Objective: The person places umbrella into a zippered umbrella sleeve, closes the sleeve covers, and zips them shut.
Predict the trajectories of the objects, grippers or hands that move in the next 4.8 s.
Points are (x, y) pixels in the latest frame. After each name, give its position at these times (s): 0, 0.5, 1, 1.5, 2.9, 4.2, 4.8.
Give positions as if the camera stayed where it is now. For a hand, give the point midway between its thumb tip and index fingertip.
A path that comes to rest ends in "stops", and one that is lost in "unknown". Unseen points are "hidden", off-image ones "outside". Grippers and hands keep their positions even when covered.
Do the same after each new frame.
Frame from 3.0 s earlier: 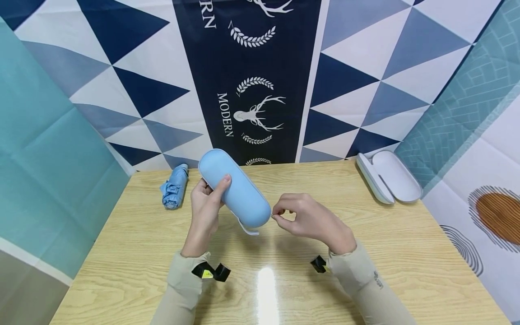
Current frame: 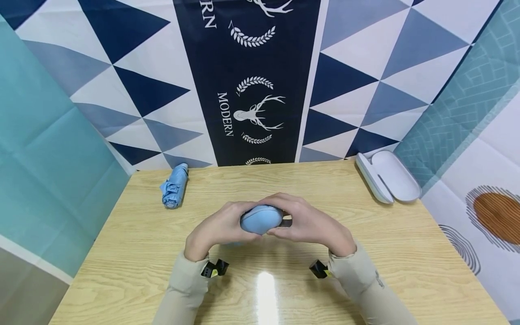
left hand: (273, 223) (271, 225) (273, 225) (274, 226) (269, 222) (265, 209) (263, 208)
right hand: (270, 219) (281, 208) (281, 209) (283, 208) (287, 203) (290, 198) (290, 200)

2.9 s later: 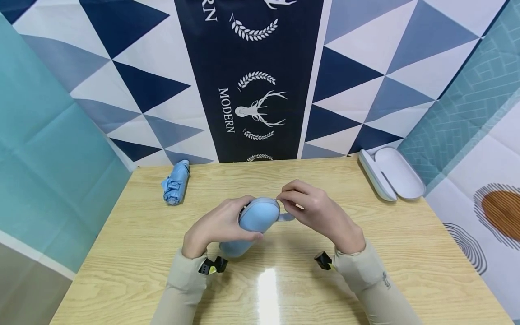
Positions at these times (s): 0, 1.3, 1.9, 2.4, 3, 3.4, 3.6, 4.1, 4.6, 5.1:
light blue zippered umbrella case with strap: (251, 227) (252, 218) (250, 218) (250, 218) (249, 216) (249, 216) (250, 217) (253, 220) (257, 221) (255, 229)
left hand: (270, 220) (267, 207) (265, 206) (264, 205) (263, 202) (262, 202) (263, 202) (269, 205) (277, 209) (277, 218)
right hand: (289, 202) (292, 196) (292, 198) (292, 200) (291, 202) (289, 204) (289, 204) (292, 202) (285, 195) (279, 207)

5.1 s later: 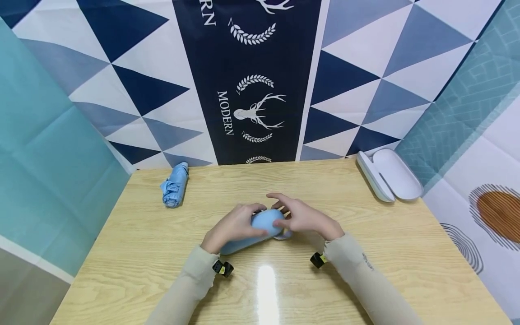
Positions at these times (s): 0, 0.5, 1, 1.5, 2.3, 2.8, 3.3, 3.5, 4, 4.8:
light blue zippered umbrella case with strap: (254, 230) (250, 231) (248, 230) (253, 226) (258, 225) (258, 222) (254, 215) (252, 211) (249, 205) (245, 195)
left hand: (276, 220) (252, 226) (232, 229) (233, 219) (243, 208) (246, 200) (249, 192) (248, 189) (247, 182) (246, 173)
right hand: (278, 209) (276, 216) (279, 217) (284, 221) (285, 233) (279, 235) (273, 228) (270, 224) (264, 217) (257, 206)

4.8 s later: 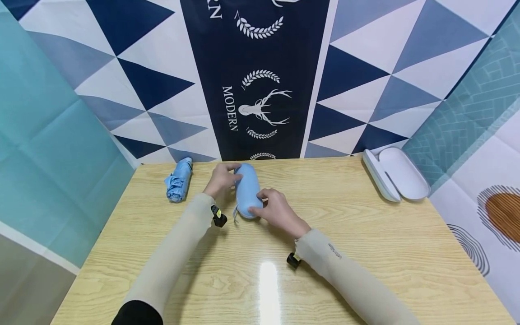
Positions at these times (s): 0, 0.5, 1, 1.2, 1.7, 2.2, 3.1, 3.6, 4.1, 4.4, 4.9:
light blue zippered umbrella case with strap: (249, 191) (246, 185) (243, 181) stops
left hand: (250, 169) (248, 165) (247, 161) (247, 161) (246, 160) (246, 162) (245, 171) (253, 180) (269, 193) (280, 197) (296, 205)
right hand: (261, 203) (256, 197) (253, 192) (253, 191) (252, 190) (257, 192) (260, 199) (270, 200) (292, 195) (311, 185) (357, 159)

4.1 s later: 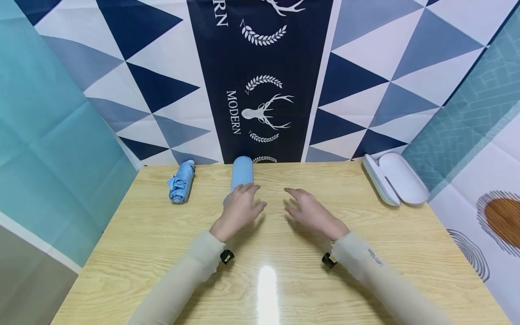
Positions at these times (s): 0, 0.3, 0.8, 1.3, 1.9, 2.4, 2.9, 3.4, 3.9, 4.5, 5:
pale grey clamshell umbrella case with white lining: (395, 180) (395, 180) (395, 180) (395, 180) (395, 180) (394, 179) (383, 184) (370, 188) (361, 194) (352, 201) (345, 205)
left hand: (271, 195) (281, 199) (298, 207) (313, 217) (328, 229) (322, 226) (318, 222) (313, 216) (315, 209) (315, 207) (319, 207)
right hand: (293, 197) (312, 188) (357, 163) (406, 157) (431, 173) (431, 186) (419, 188) (406, 191) (392, 190) (382, 197) (374, 203)

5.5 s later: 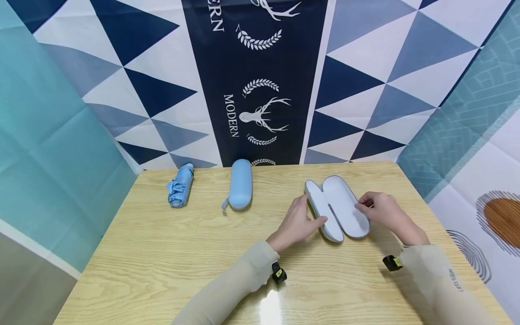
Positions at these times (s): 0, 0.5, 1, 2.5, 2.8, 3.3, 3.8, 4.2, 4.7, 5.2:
pale grey clamshell umbrella case with white lining: (336, 209) (330, 211) (322, 214) (297, 228) (294, 230) (291, 233) (287, 237) (285, 239) stops
left hand: (325, 204) (317, 207) (307, 211) (281, 221) (278, 223) (272, 214) (269, 217) (267, 220) stops
right hand: (366, 206) (359, 208) (351, 209) (324, 206) (321, 209) (316, 211) (314, 215) (313, 217) stops

